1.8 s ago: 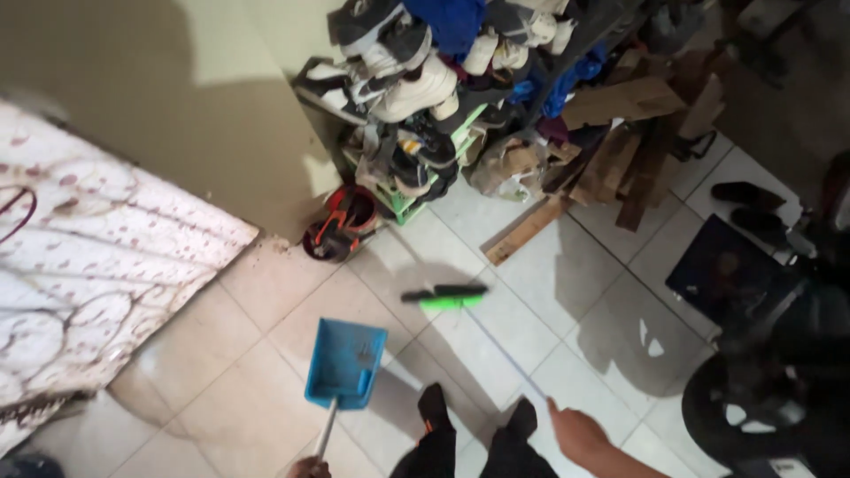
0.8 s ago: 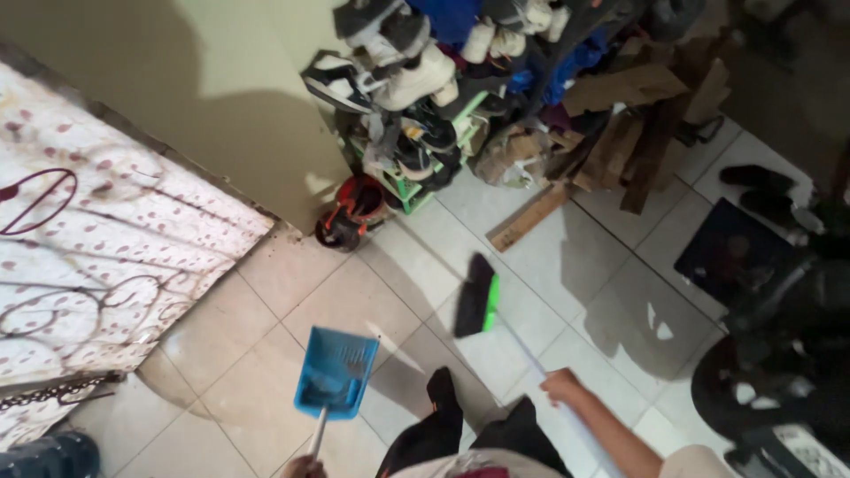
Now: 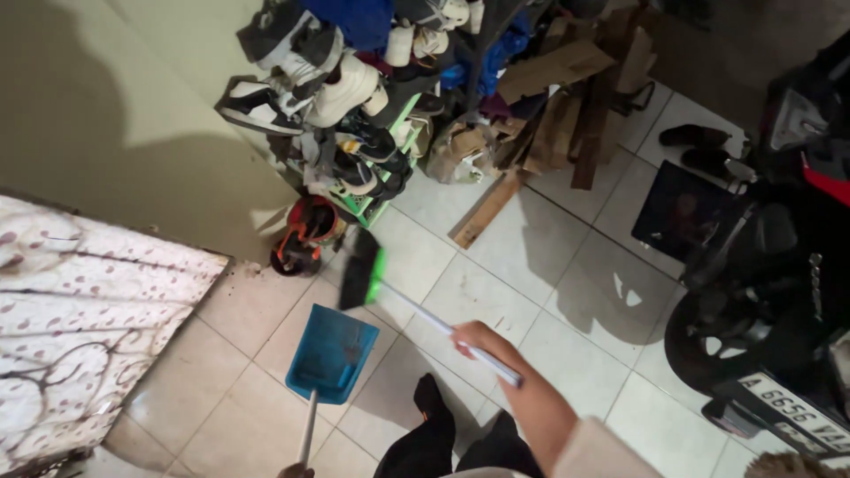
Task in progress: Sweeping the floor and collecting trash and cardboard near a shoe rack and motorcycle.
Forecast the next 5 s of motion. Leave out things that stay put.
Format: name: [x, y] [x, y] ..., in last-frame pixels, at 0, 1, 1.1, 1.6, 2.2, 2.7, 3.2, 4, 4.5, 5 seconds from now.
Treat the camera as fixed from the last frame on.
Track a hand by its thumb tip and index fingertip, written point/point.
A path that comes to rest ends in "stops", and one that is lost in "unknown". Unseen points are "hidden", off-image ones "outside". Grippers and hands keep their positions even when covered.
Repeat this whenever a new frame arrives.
green broom with pale handle: [420, 311] [521, 351] [549, 377] [580, 358] [559, 357] [685, 286] [603, 368] [558, 315] [602, 414] [537, 297]
blue long-handled dustpan: [329, 361] [381, 309] [387, 299] [463, 245] [525, 174] [554, 192] [559, 218] [541, 231] [541, 230] [529, 220]
left hand: [313, 437]/[313, 443] [339, 374]/[339, 378] [346, 363]/[344, 364] [402, 291]/[401, 292] [459, 187]/[456, 190] [481, 192]/[478, 195] [515, 216]/[520, 215] [528, 228]/[530, 228] [527, 219]/[519, 219] [524, 223]/[524, 223]
right hand: [450, 340]/[448, 341] [542, 396]/[537, 394] [568, 425]/[563, 415] [609, 438]/[606, 414] [549, 402]/[551, 394] [680, 326]/[669, 327] [599, 423]/[594, 423] [538, 361]/[544, 352] [570, 464]/[578, 463] [515, 354]/[519, 347]

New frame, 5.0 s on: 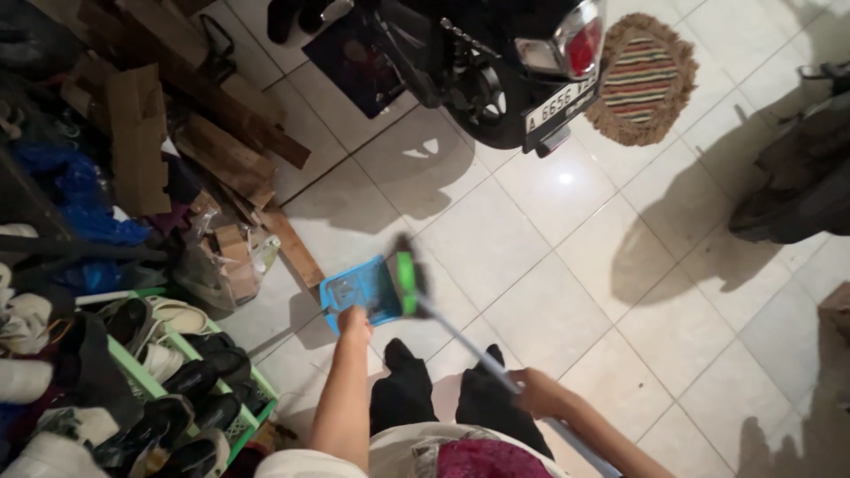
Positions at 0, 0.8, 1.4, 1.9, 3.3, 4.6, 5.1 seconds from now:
green broom with pale handle: [458, 336] [465, 293] [476, 250] [477, 199] outside outside outside
blue long-handled dustpan: [359, 296] [342, 288] [336, 282] [252, 205] outside outside outside
left hand: [361, 303]/[361, 304] [336, 324]/[331, 326] [305, 346]/[303, 351] [280, 393]/[266, 375] outside outside outside
right hand: [520, 401]/[508, 381] [506, 336]/[506, 332] [527, 297]/[523, 278] [546, 195]/[542, 203] outside outside outside

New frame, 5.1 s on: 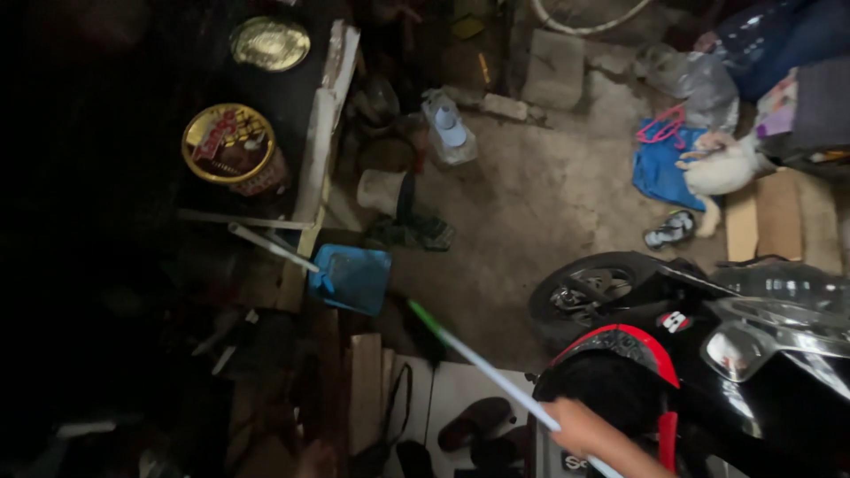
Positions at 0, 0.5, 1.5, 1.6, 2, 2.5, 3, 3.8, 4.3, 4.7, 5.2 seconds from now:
green broom with pale handle: [486, 369] [529, 291] [510, 149] [498, 141] [466, 122] [498, 160] [542, 96] [322, 213] outside outside outside
clear plastic bag with pale blue item: [449, 129] [449, 129] [449, 129] [439, 120] [380, 152] [380, 152] [380, 152] [380, 152] hidden hidden hidden
right hand: [555, 430]/[541, 416] [548, 354]/[549, 347] [523, 189]/[523, 191] [515, 177]/[515, 179] [491, 154]/[493, 160] [547, 172]/[541, 172] [542, 137]/[545, 140] [340, 212]/[347, 220] outside outside outside

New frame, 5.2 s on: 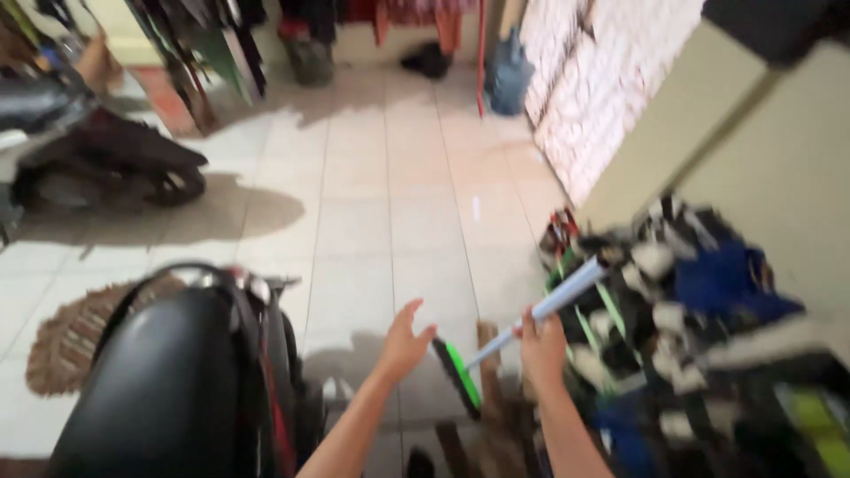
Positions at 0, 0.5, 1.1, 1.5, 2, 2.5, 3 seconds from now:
green broom with pale handle: [502, 340] [504, 246] [549, 180] [566, 176] [579, 183] [574, 152] outside
left hand: [435, 322]/[421, 295] [433, 227]/[426, 215] [494, 128]/[495, 123] [512, 109]/[514, 105] [528, 104]/[532, 103] [536, 97]/[541, 96] outside
right hand: [527, 305]/[531, 310] [528, 223]/[531, 228] [588, 169]/[587, 176] [601, 177]/[599, 185] [636, 186]/[634, 200] [619, 152]/[624, 162] [610, 5]/[630, 5]

